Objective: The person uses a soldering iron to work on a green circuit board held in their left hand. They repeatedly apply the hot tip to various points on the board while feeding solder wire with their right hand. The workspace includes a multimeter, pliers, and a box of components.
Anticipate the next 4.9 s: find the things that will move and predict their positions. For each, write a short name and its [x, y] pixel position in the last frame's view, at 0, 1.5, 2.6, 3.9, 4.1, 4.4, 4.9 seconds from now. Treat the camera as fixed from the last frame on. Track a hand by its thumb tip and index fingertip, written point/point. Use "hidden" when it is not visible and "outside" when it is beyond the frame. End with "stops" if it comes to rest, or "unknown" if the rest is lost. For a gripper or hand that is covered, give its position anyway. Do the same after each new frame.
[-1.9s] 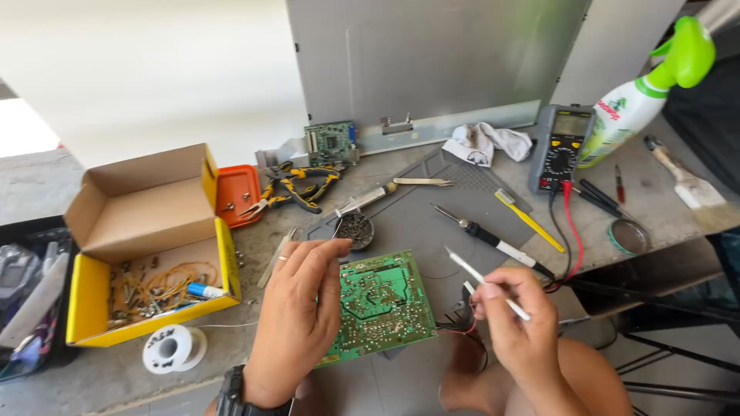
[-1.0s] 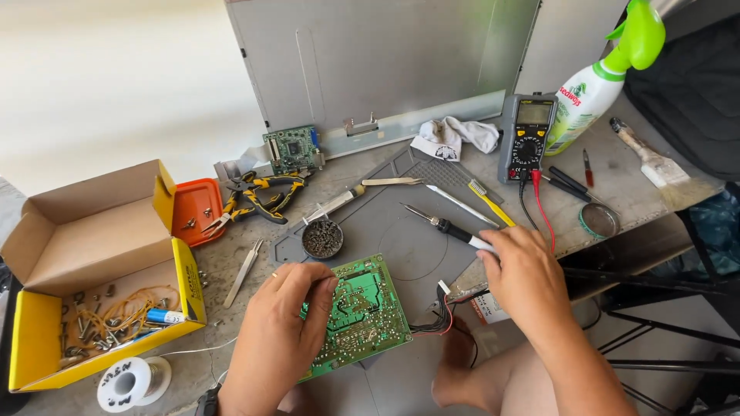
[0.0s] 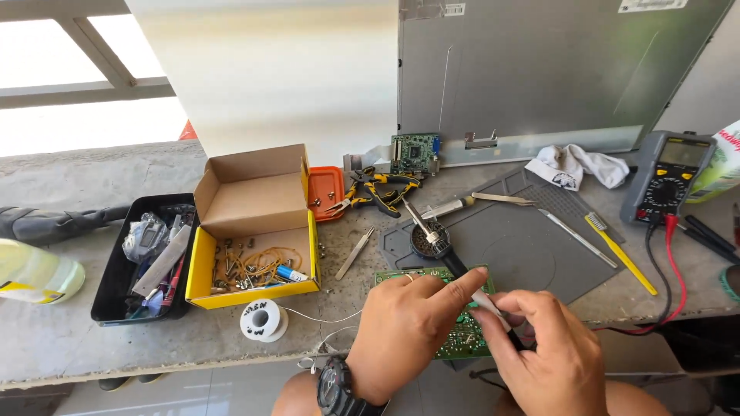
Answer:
white and black soldering iron: [462, 275] [525, 240] [538, 241] [584, 250] [594, 250] [603, 272] [601, 280]
thin solder wire: [332, 321] [317, 324] [313, 306] [312, 305] [312, 306] [328, 314] [348, 303]
left hand: [451, 298]/[481, 275] [404, 263]/[404, 263] [405, 238]/[406, 236] [404, 240]/[402, 243] [403, 240]/[402, 244] [435, 268]/[427, 272] [472, 287]/[467, 293]
right hand: [484, 311]/[501, 303] [504, 244]/[512, 237] [516, 239]/[532, 232] [556, 249]/[569, 242] [575, 251]/[584, 243] [576, 278]/[588, 261] [579, 280]/[584, 276]

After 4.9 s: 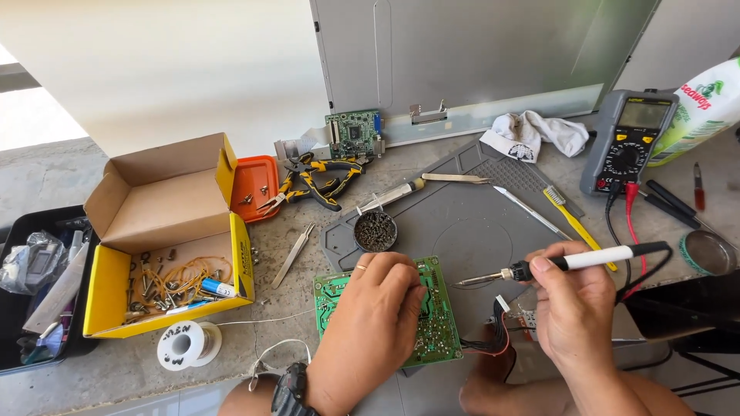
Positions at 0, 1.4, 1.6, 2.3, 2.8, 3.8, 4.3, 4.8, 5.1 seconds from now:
white and black soldering iron: [560, 263] [559, 267] [559, 267] [555, 267] [554, 267] [582, 275] [581, 274] [563, 275] [559, 276]
thin solder wire: [277, 319] [276, 320] [277, 320] [276, 321] [277, 319] [272, 330] [276, 344] [279, 327] [277, 331]
left hand: [419, 286]/[415, 293] [419, 285]/[418, 292] [419, 284]/[417, 291] [418, 285]/[415, 294] [419, 291]/[418, 296] [419, 300]/[417, 306] [416, 316]/[412, 319] [426, 301]/[422, 305] [421, 306]/[418, 311]
right hand: [540, 261]/[545, 256] [539, 265]/[545, 261] [538, 264]/[544, 261] [534, 265]/[540, 262] [533, 266]/[539, 262] [568, 267]/[574, 271] [562, 267]/[566, 268] [541, 275]/[545, 275] [537, 275]/[541, 276]

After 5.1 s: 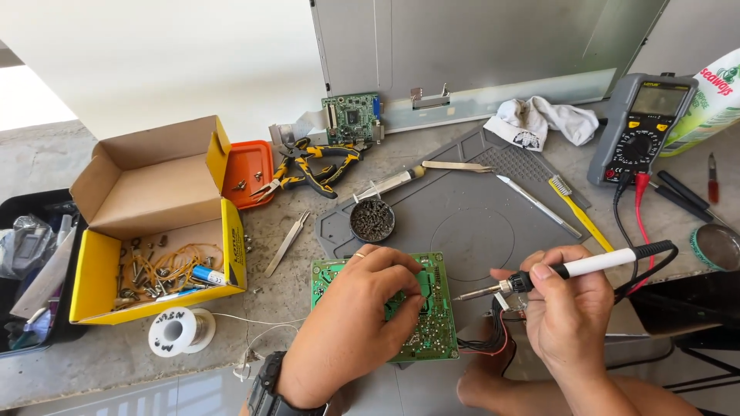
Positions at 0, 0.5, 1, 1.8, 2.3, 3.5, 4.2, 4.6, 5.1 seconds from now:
left hand: [416, 299]/[413, 304] [418, 296]/[412, 303] [417, 290]/[412, 293] [412, 287]/[406, 288] [421, 287]/[418, 292] [423, 286]/[418, 291] [420, 286]/[417, 291] [419, 284]/[416, 285] [418, 282]/[412, 287]

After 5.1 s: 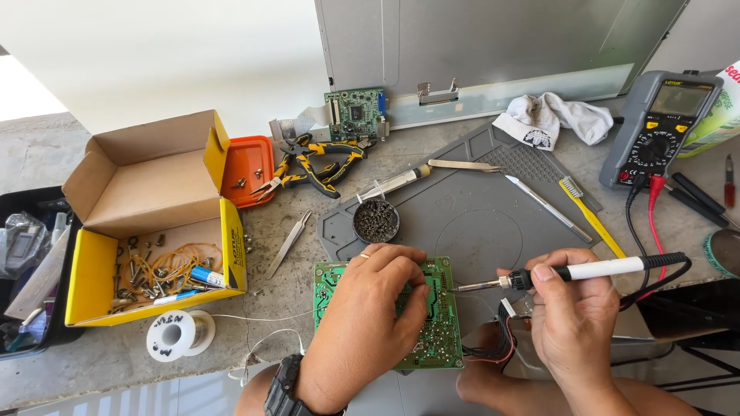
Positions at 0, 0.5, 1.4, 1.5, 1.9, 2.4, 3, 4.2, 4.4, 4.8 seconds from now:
white and black soldering iron: [564, 273] [567, 272] [574, 266] [574, 266] [573, 266] [577, 264] [579, 256] [533, 211] [546, 217] [564, 225]
thin solder wire: [271, 320] [269, 320] [270, 318] [268, 318] [269, 318] [269, 317] [265, 319] [226, 314] [231, 308] [236, 307]
left hand: [423, 287]/[416, 292] [421, 286]/[416, 291] [419, 284]/[418, 288] [418, 284]/[417, 288] [418, 284]/[416, 289] [419, 283]/[416, 290] [416, 278]/[411, 283] [335, 224]/[337, 223] [342, 223]/[344, 228] [349, 222]/[349, 222]
right hand: [541, 266]/[545, 268] [545, 266]/[550, 264] [555, 260]/[558, 261] [554, 258]/[557, 260] [553, 259]/[555, 259] [561, 257]/[558, 258] [561, 248]/[561, 253] [510, 203]/[520, 202] [522, 209]/[532, 207] [539, 218]/[548, 214]

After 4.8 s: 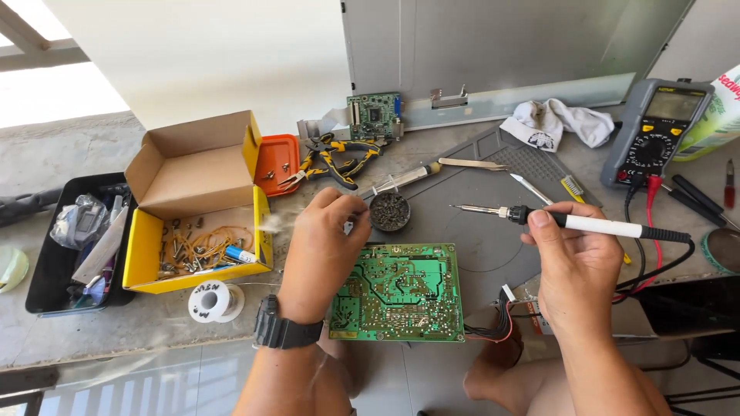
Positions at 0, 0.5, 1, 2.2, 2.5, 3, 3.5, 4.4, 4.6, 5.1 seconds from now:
white and black soldering iron: [563, 220] [565, 224] [563, 225] [572, 258] [565, 254] [568, 255] [562, 255] stops
thin solder wire: [264, 283] [263, 284] [264, 285] [291, 295] [291, 292] [292, 289] [293, 287] [292, 292] stops
left hand: [365, 213]/[365, 214] [364, 215]/[365, 218] [365, 216]/[365, 218] [422, 278]/[414, 281] [427, 275]/[422, 281] [437, 275]/[432, 277] [438, 273]/[435, 276] [425, 268]/[423, 277] stops
right hand: [539, 213]/[549, 210] [540, 217]/[548, 213] [538, 219]/[546, 215] [555, 255]/[553, 253] [546, 252]/[543, 253] stops

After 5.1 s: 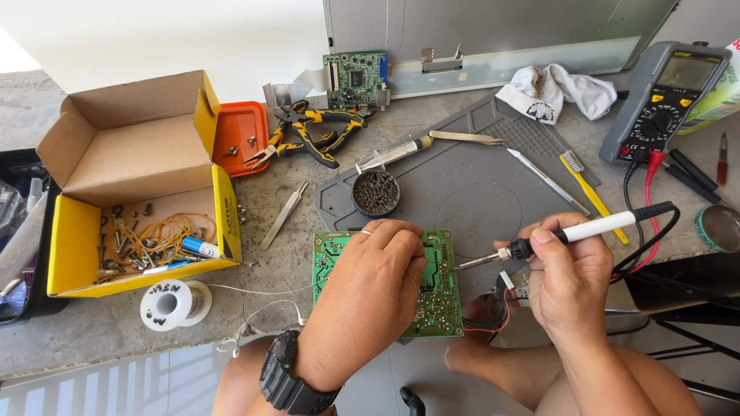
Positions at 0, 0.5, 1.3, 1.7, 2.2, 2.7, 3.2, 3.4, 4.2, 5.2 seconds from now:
left hand: [420, 257]/[415, 268] [418, 258]/[416, 268] [418, 263]/[415, 266] [429, 264]/[425, 267] stops

